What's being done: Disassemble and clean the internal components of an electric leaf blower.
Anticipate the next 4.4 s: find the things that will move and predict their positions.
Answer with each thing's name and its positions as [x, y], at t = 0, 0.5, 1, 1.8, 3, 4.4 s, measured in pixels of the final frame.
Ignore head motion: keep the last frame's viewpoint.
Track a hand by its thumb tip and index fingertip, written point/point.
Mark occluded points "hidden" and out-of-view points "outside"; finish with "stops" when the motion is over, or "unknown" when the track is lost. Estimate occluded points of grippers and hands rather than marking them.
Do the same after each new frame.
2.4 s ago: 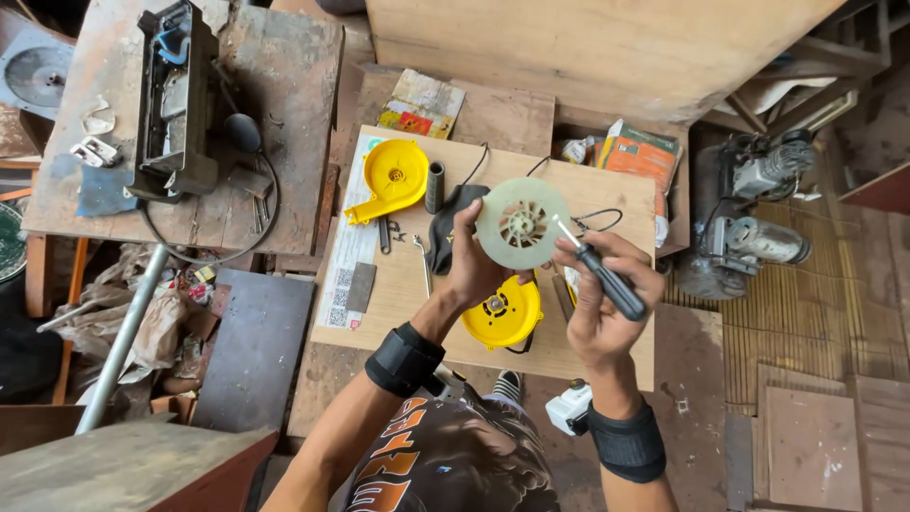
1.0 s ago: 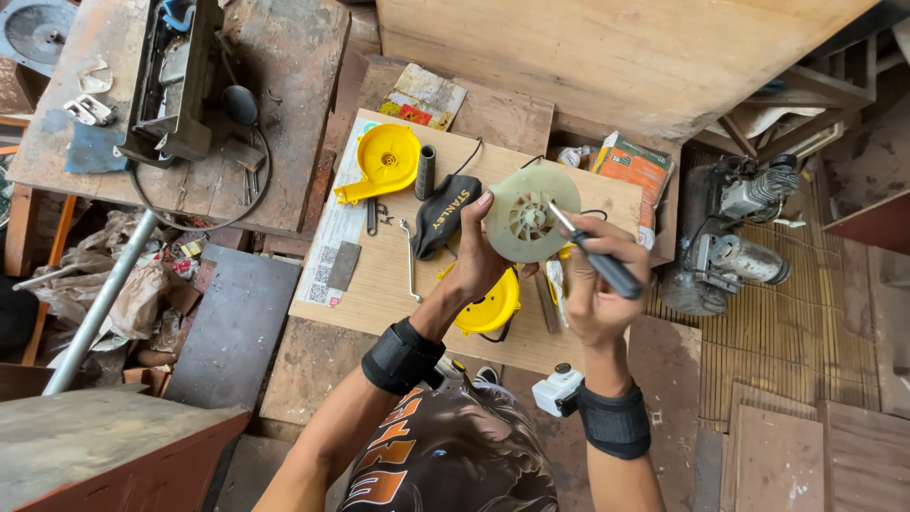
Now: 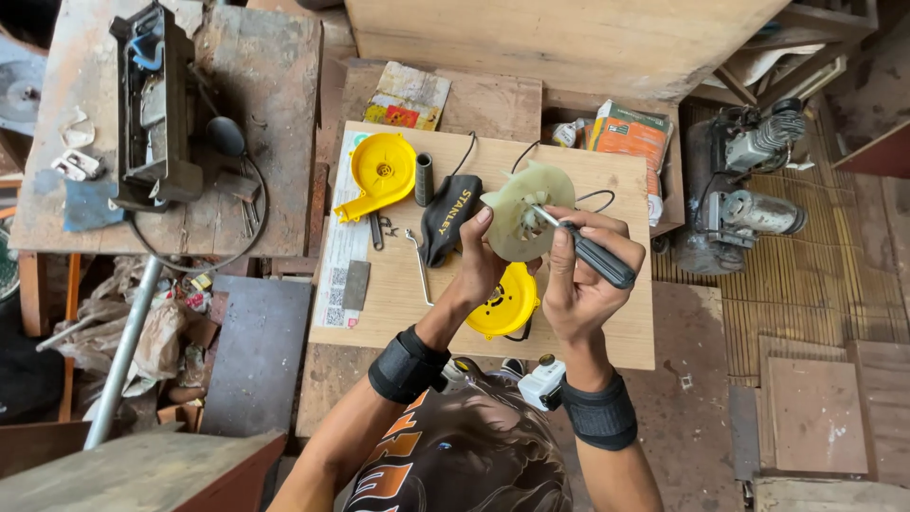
pale green plastic impeller fan: [529, 213] [527, 221] [530, 223] [498, 219] [531, 216] [574, 206]
black-handled screwdriver: [584, 247] [614, 231] [585, 248] [577, 253] hidden hidden
white-handled paintbrush: [567, 259] [567, 259] [567, 259] [567, 259] [673, 215] [671, 229]
left hand: [480, 208]/[539, 224] [480, 208]/[541, 226] [485, 205]/[541, 229] [462, 213]/[504, 224] [496, 202]/[534, 203] [566, 193]/[569, 188]
right hand: [558, 236]/[589, 231] [596, 218]/[613, 217] [557, 237]/[585, 228] [571, 265]/[581, 262] [656, 225]/[659, 218] [646, 216]/[645, 221]

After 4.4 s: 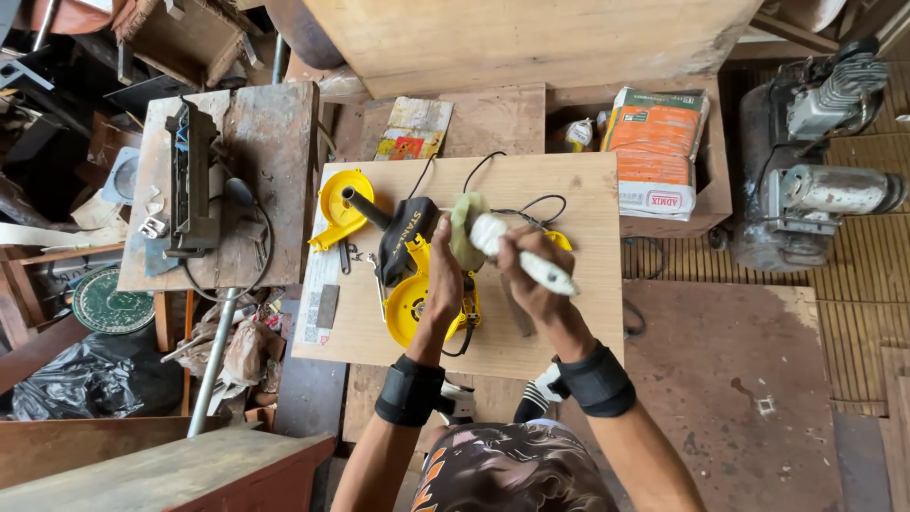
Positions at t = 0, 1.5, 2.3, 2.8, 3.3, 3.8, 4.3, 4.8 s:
pale green plastic impeller fan: [468, 230] [444, 228] [437, 235] [429, 232] [420, 226] [454, 247] [449, 252] [520, 263]
white-handled paintbrush: [518, 255] [483, 250] [512, 229] [500, 249] [510, 254] [516, 253] [539, 244] [530, 287]
left hand: [442, 222]/[470, 210] [414, 217]/[442, 206] [390, 226]/[433, 213] [384, 223]/[433, 214] [375, 221]/[413, 204] [478, 281]/[445, 201] [469, 286]/[433, 208] [501, 254]/[511, 245]
right hand: [509, 239]/[515, 243] [466, 240]/[474, 243] [493, 219]/[501, 216] [480, 245]/[487, 240] [490, 254]/[496, 257] [494, 261]/[499, 244] [515, 251]/[526, 252] [509, 314]/[514, 247]

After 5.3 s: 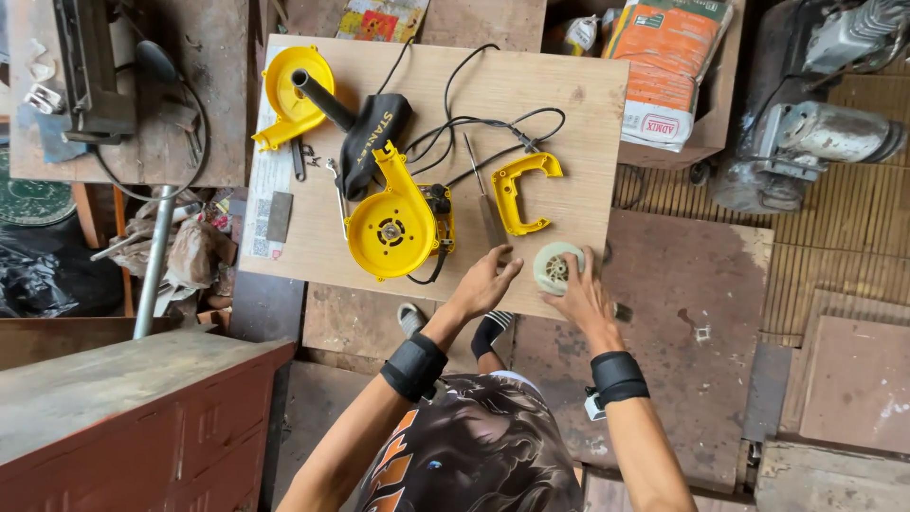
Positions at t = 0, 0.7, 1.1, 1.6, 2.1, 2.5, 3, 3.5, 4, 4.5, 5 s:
pale green plastic impeller fan: [557, 267] [497, 282] [456, 258] [429, 235] [440, 209] [463, 200] [542, 199] [561, 282] [554, 278] [577, 253] [590, 256]
white-handled paintbrush: [516, 269] [504, 286] [535, 253] [521, 243] [525, 219] [572, 210] [685, 202] [673, 279] [659, 271] [666, 283] [667, 290]
left hand: [519, 261]/[507, 247] [501, 329]/[497, 240] [435, 243]/[482, 238] [384, 218]/[444, 214] [400, 193]/[456, 195] [415, 184]/[474, 178] [523, 186]/[553, 171] [564, 305]/[567, 252] [561, 303]/[562, 245] [592, 280]/[565, 226] [589, 284]/[588, 229]
right hand: [538, 300]/[563, 253] [493, 315]/[502, 270] [525, 231]/[520, 216] [499, 243]/[504, 236] [492, 235]/[497, 218] [541, 224]/[551, 206] [660, 208]/[677, 196] [654, 278]/[664, 271] [645, 275]/[656, 266] [651, 285]/[660, 277] [655, 291]/[664, 285]

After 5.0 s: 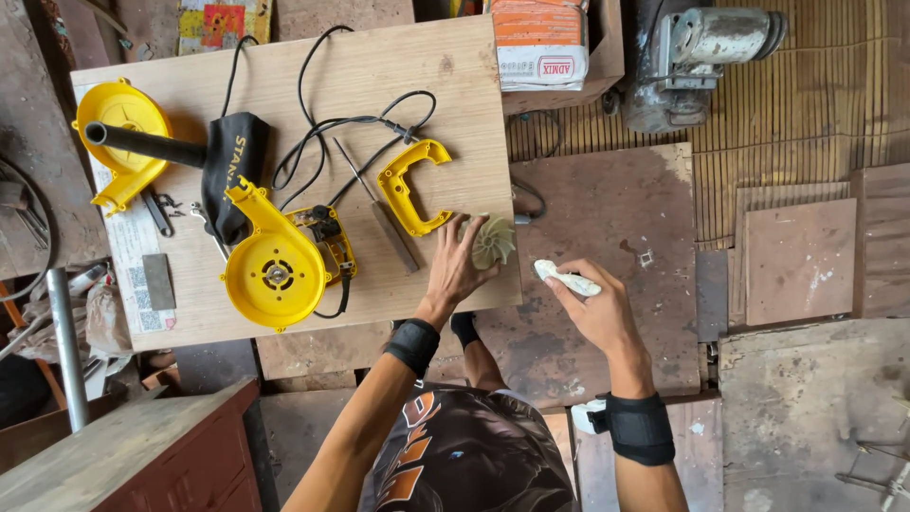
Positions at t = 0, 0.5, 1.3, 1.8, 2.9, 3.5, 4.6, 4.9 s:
pale green plastic impeller fan: [491, 242] [487, 241] [428, 222] [358, 228] [289, 227] [260, 255] [247, 287] [223, 295]
white-handled paintbrush: [564, 277] [558, 274] [517, 251] [411, 311] [313, 341] [263, 388] [287, 357] [324, 339]
left hand: [497, 270]/[481, 215] [491, 263]/[469, 220] [382, 224]/[439, 211] [307, 246]/[367, 221] [220, 234]/[317, 234] [195, 262]/[261, 235] [315, 321]/[206, 267] [293, 314]/[173, 283]
right hand: [551, 283]/[561, 272] [545, 277]/[553, 267] [506, 257]/[520, 238] [402, 317]/[418, 301] [299, 353]/[322, 341] [252, 381]/[268, 373] [283, 366]/[279, 351] [320, 342]/[317, 327]

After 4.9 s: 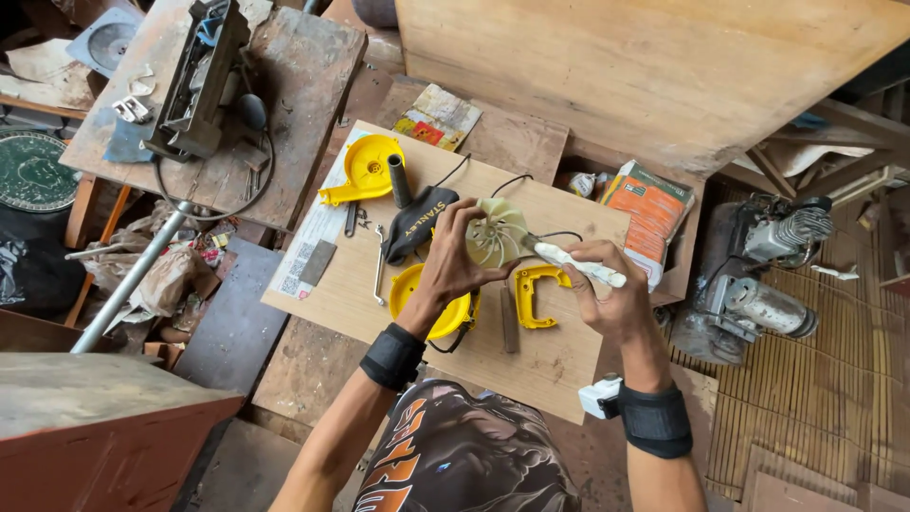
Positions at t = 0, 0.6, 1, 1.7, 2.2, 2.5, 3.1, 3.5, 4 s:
pale green plastic impeller fan: [495, 233] [487, 250] [483, 253] [476, 261] [489, 267] [478, 266] [503, 273] [486, 267] [459, 270]
white-handled paintbrush: [574, 263] [552, 255] [535, 267] [549, 252] [558, 246] [577, 231] [566, 247] [582, 226] [523, 235]
left hand: [515, 266]/[484, 212] [489, 285]/[482, 215] [482, 291]/[478, 215] [475, 303]/[473, 219] [491, 305]/[487, 219] [487, 298]/[469, 220] [503, 293]/[509, 228] [485, 284]/[489, 229] [451, 277]/[462, 227]
right hand: [568, 266]/[579, 254] [550, 260]/[550, 249] [536, 267]/[532, 258] [559, 253]/[547, 244] [567, 254]/[551, 246] [573, 237]/[572, 227] [578, 247]/[563, 240] [577, 236]/[574, 227] [541, 237]/[514, 229]

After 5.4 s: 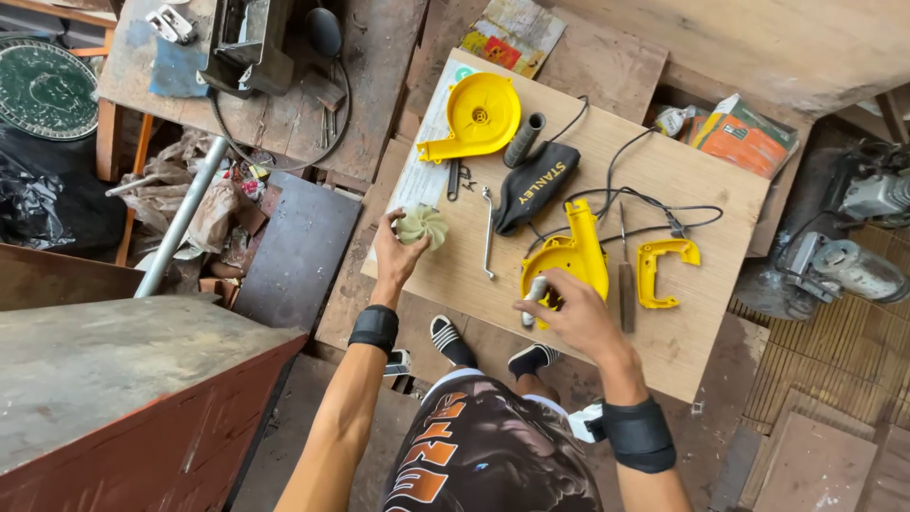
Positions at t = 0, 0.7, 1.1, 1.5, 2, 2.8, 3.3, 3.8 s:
pale green plastic impeller fan: [421, 228] [435, 214] stops
white-handled paintbrush: [533, 300] [453, 231] [477, 221] [580, 276] [621, 279] [618, 296] [580, 307] [575, 295]
left hand: [429, 233]/[401, 212] [421, 238]/[403, 214] [458, 270]/[449, 251] [539, 305]/[523, 252] [529, 301]/[515, 251] [543, 302]/[532, 271] stops
right hand: [517, 305]/[541, 291] [440, 243]/[462, 244] [468, 223]/[478, 218] [573, 278]/[577, 273] [614, 284]/[616, 275] [617, 297]/[620, 297] [578, 307]/[585, 310] [568, 295]/[576, 294]

